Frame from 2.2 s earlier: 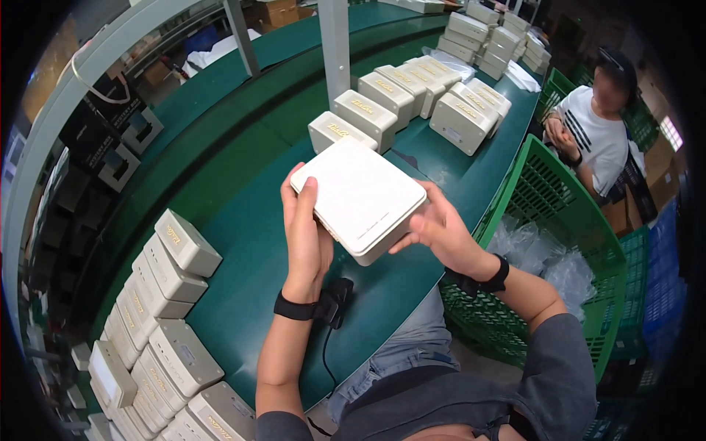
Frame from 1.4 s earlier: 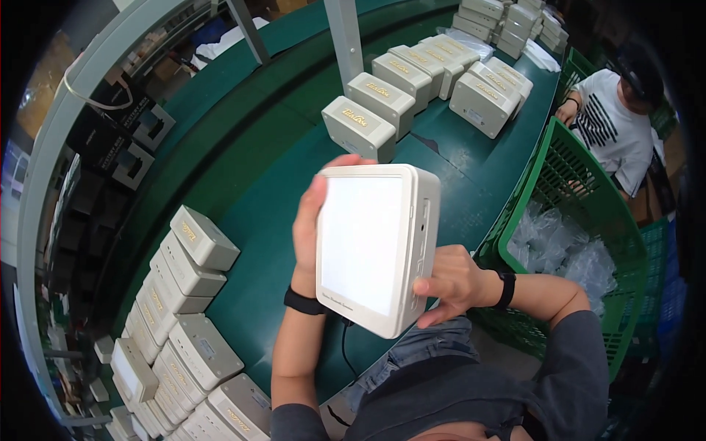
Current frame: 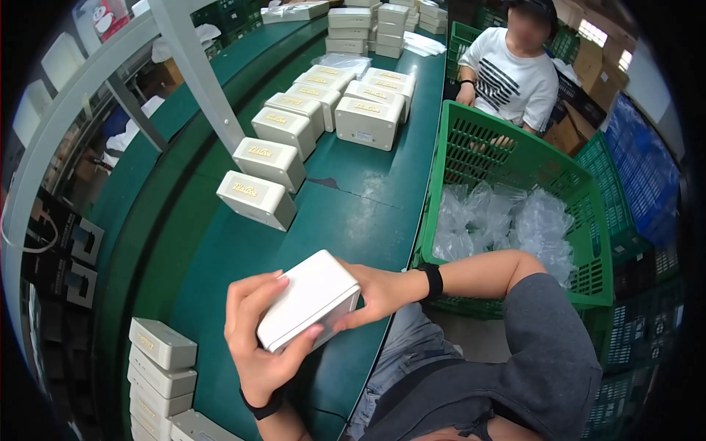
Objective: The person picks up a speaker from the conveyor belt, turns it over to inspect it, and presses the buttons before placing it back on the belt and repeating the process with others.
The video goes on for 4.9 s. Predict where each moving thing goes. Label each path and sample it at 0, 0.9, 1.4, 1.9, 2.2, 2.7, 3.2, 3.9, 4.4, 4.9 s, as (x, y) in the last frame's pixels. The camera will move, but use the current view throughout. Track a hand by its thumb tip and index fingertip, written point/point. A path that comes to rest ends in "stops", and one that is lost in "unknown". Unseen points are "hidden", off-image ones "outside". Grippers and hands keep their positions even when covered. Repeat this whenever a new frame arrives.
cream speaker with gold logo: (310, 301) (297, 299) (300, 282) (304, 306) (303, 303) (302, 304) (304, 305) (305, 316) (300, 304) (305, 287)
left hand: (324, 329)/(286, 281) (298, 327)/(254, 273) (253, 291)/(251, 264) outside outside outside unknown
right hand: (339, 332)/(308, 273) (339, 336)/(319, 280) (330, 313)/(317, 257) (330, 317)/(311, 274) (328, 313)/(311, 271) (326, 314)/(310, 273) (326, 316)/(312, 274) (327, 327)/(308, 287) (325, 302)/(312, 269) (337, 297)/(324, 252)

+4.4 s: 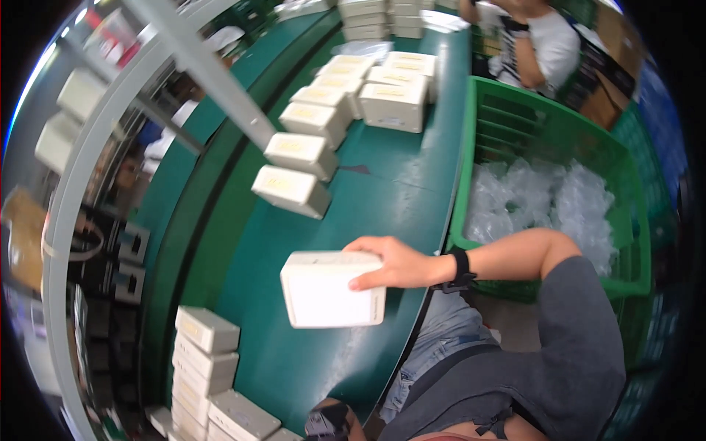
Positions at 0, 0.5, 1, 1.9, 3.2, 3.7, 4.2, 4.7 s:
cream speaker with gold logo: (332, 289) (336, 273) (338, 272) (344, 272) (233, 313) (325, 297) (383, 124) (380, 128)
left hand: outside (221, 313)/(208, 277) (310, 256)/(306, 239) (287, 297)/(294, 232) (196, 365)/(173, 317) (294, 328)/(227, 289) outside outside
right hand: (355, 286)/(345, 255) (366, 281)/(354, 239) (367, 279)/(352, 235) (369, 215)/(351, 243) (356, 274)/(332, 216) (354, 296)/(337, 260) (386, 131)/(394, 109) (351, 277)/(341, 271)

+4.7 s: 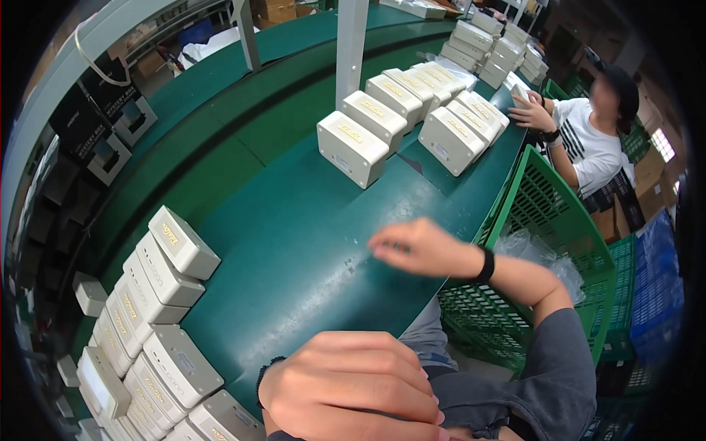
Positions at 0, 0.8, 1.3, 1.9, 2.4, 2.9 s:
left hand: outside/(447, 423) (478, 410)/(490, 401) (476, 410)/(482, 403) outside outside unknown
right hand: (384, 254)/(376, 244) (364, 300)/(360, 297) stops

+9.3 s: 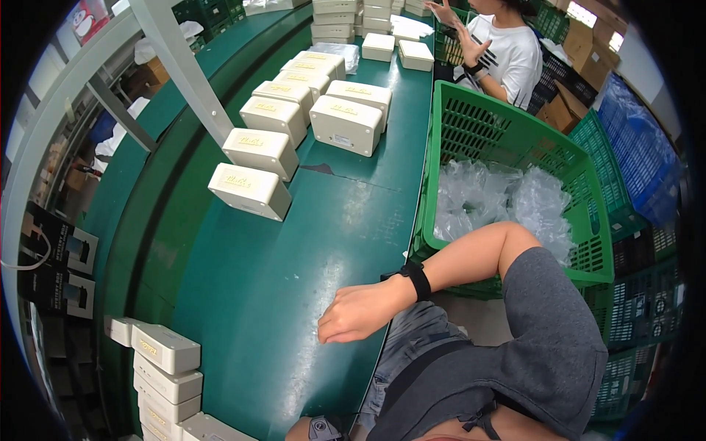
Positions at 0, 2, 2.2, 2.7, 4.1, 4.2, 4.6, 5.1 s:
cream speaker with gold logo: (121, 330) (121, 330) (119, 324) (124, 295) (197, 337) (197, 332) (170, 336) (192, 316)
right hand: (333, 344)/(328, 341) (153, 286)/(140, 265) (136, 299)/(124, 277) (140, 251)/(140, 237) (266, 253)/(246, 301) (267, 253)/(248, 302) (266, 286)/(240, 246) (265, 280)/(255, 231)

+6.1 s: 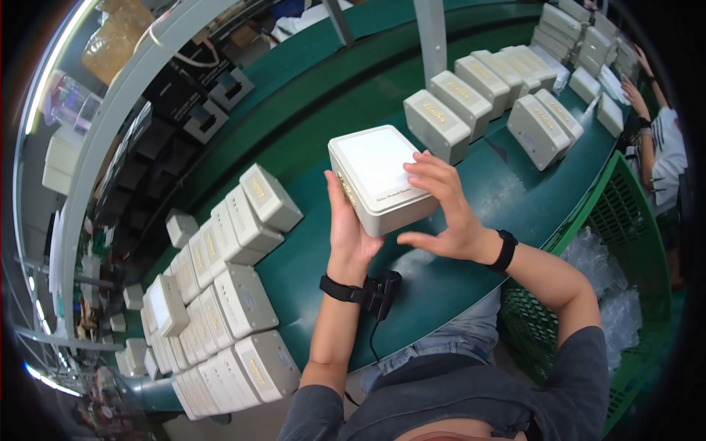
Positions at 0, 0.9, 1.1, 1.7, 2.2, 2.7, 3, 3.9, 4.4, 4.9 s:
cream speaker with gold logo: (383, 179) (316, 278) (311, 291) (348, 283) (379, 219) (491, 165) (518, 154) (522, 138) stops
left hand: (328, 173)/(373, 156) (280, 282)/(325, 231) (277, 334)/(282, 254) (389, 292)/(271, 296) (351, 355)/(309, 302) (367, 323)/(387, 314) (372, 318)/(388, 312) (364, 309)/(372, 302) outside/(320, 433) outside
right hand: (406, 228)/(412, 178) (397, 311)/(384, 274) (397, 303)/(389, 260) (389, 305)/(369, 256) (415, 227)/(385, 205) (502, 164)/(491, 156) (518, 157)/(522, 144) (409, 287)/(402, 283) (408, 286)/(402, 282) (412, 282)/(406, 279)

